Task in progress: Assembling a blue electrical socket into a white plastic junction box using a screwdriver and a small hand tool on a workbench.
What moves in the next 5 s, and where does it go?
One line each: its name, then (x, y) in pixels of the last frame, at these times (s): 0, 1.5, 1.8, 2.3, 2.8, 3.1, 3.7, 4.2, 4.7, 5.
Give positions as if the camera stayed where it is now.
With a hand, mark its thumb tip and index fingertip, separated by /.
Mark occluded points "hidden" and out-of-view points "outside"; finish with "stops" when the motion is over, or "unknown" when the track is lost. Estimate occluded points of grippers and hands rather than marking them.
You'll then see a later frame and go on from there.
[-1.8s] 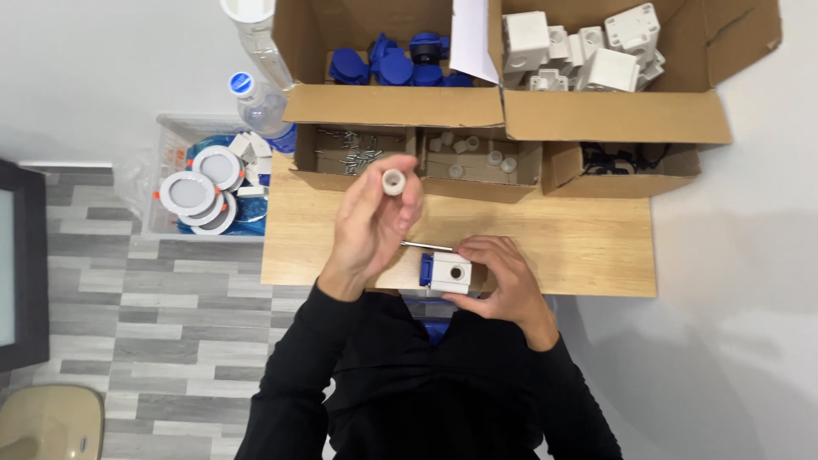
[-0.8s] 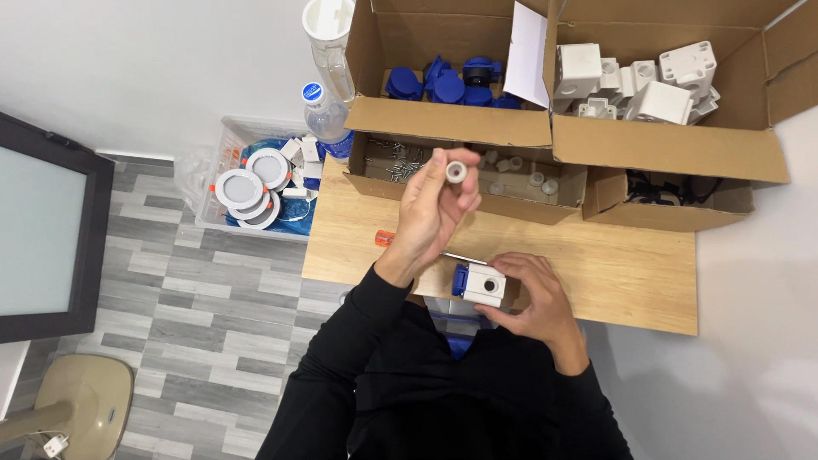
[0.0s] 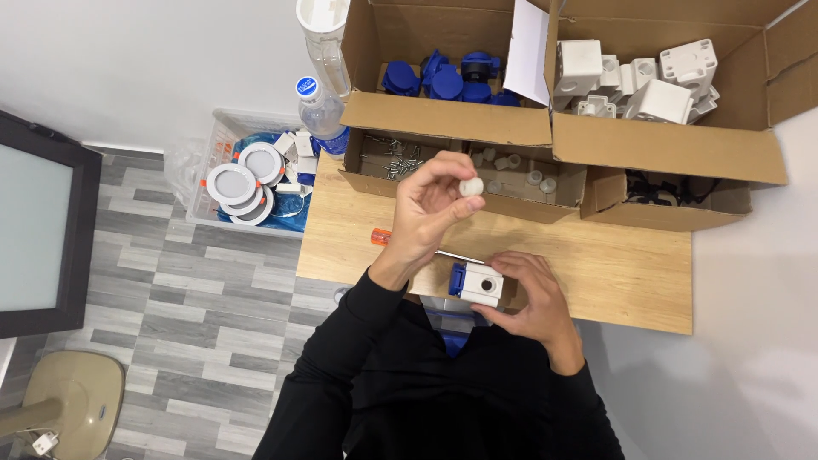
white junction box with blue socket: (477, 282) (485, 278) (484, 275) (484, 271) (484, 271) (484, 271) (461, 251) (456, 252) (466, 248) (465, 247)
orange-handled screwdriver: (385, 238) (385, 238) (452, 253) (409, 249) (431, 302) (535, 324) (616, 321) (603, 310) (582, 304) (579, 303)
left hand: (482, 201)/(471, 176) (497, 198)/(503, 198) (442, 255)/(448, 251) (394, 258)/(408, 246) (449, 324)/(440, 294) (548, 358)/(549, 318) (458, 271)/(484, 245) (468, 278)/(455, 239) (475, 276)/(468, 236) (474, 275)/(468, 237)
right hand: (473, 301)/(493, 265) (475, 300)/(493, 263) (474, 301)/(492, 263) (475, 295)/(493, 254) (490, 344)/(511, 290) (533, 367)/(542, 335) (658, 349)/(660, 335) (654, 332)/(650, 323) (636, 321)/(633, 315) (633, 320)/(629, 313)

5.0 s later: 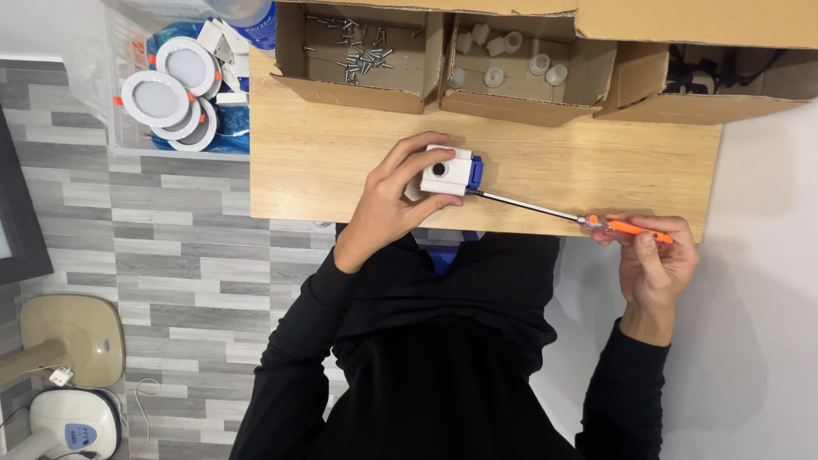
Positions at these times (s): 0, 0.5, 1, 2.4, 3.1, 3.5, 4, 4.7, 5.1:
right hand: (641, 234)/(636, 225) (635, 224)/(618, 228) (611, 244)/(627, 231) (610, 244)/(626, 226) (620, 243)/(615, 213) (606, 241)/(625, 222) (620, 231)/(614, 227) (620, 235)/(616, 227) (628, 247)/(627, 219)

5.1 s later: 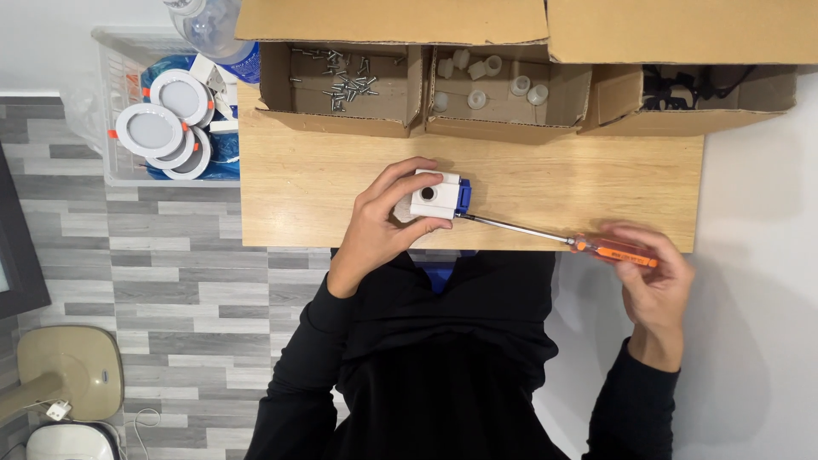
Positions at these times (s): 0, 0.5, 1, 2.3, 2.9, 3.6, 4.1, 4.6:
orange-handled screwdriver: (570, 241) (571, 239) (569, 240) (581, 245) (590, 253) (610, 258) (613, 252) (606, 243)
small metal screw: (461, 215) (461, 215) (461, 215) (464, 218) (471, 232) (402, 92) hidden hidden
left hand: (451, 225)/(441, 179) (453, 224)/(441, 178) (452, 224)/(440, 178) (452, 226)/(441, 178) (477, 238)/(470, 222) (411, 105)/(395, 96) (465, 230)/(452, 164) (471, 232)/(456, 190)
right hand: (620, 261)/(618, 233) (600, 261)/(621, 242) (609, 254)/(613, 242) (620, 268)/(632, 255) (632, 277)/(645, 261) (672, 269)/(666, 259) (692, 277)/(670, 255) (692, 256)/(676, 245)

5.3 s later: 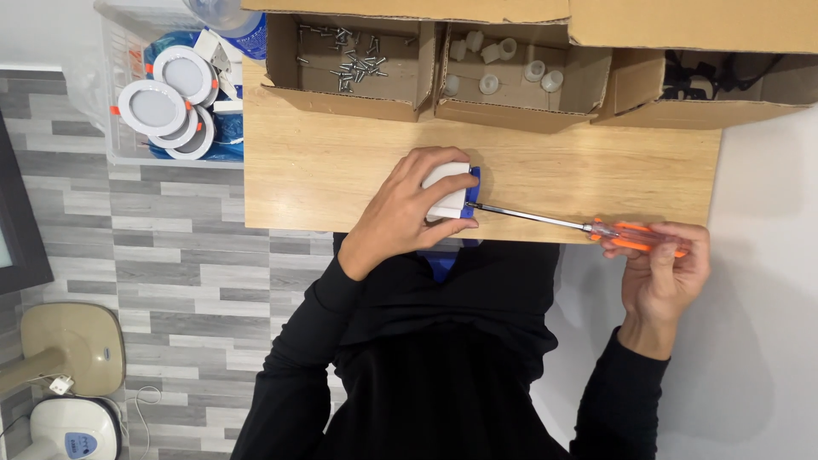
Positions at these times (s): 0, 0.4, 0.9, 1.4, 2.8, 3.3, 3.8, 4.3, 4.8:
right hand: (670, 240)/(657, 232) (654, 226)/(631, 234) (627, 254)/(630, 228) (623, 249)/(631, 238) (620, 253)/(628, 240) (623, 245)/(621, 237) (633, 228)/(612, 236) (623, 250)/(630, 237) (620, 253)/(633, 243)

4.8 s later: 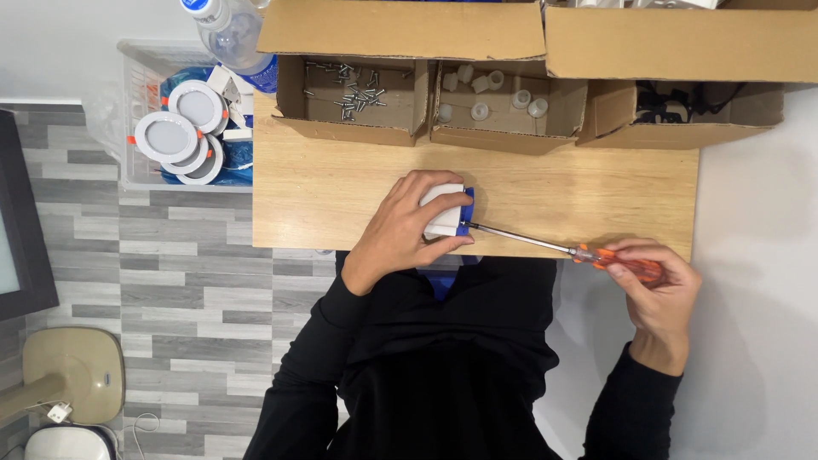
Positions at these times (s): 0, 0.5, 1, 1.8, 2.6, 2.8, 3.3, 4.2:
orange-handled screwdriver: (573, 252) (570, 251) (570, 248) (573, 247) (577, 246) (580, 247) (589, 245) (603, 244)
small metal screw: (464, 222) (464, 222) (464, 224) (465, 224) (466, 223) (466, 222) (476, 221) (386, 91)
left hand: (473, 240)/(469, 202) (472, 240)/(469, 202) (474, 241)/(470, 201) (463, 227)/(469, 204) (468, 226)/(467, 208) (471, 225)/(468, 205) (481, 223)/(479, 216) (393, 100)/(382, 103)
right hand: (610, 267)/(623, 257) (619, 248)/(604, 250) (624, 254)/(606, 241) (606, 264)/(611, 241) (611, 270)/(626, 261) (613, 270)/(629, 263) (625, 270)/(641, 264) (643, 269)/(656, 266)

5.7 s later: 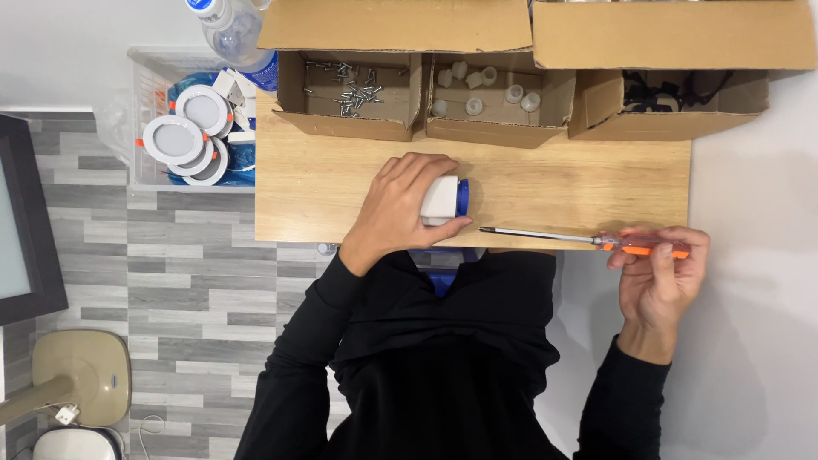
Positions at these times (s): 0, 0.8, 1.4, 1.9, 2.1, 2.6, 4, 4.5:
orange-handled screwdriver: (596, 240) (587, 234) (585, 237) (580, 238) (580, 238) (581, 235) (577, 242) (575, 243)
left hand: (472, 220)/(455, 168) (476, 231)/(464, 190) (472, 222)/(470, 203) stops
right hand: (663, 241)/(664, 239) (654, 236)/(654, 233) (654, 241)/(657, 237) (646, 242)/(650, 237) (649, 240)/(651, 236) (650, 236)/(647, 234) (615, 262)/(631, 252) (619, 251)/(619, 241)

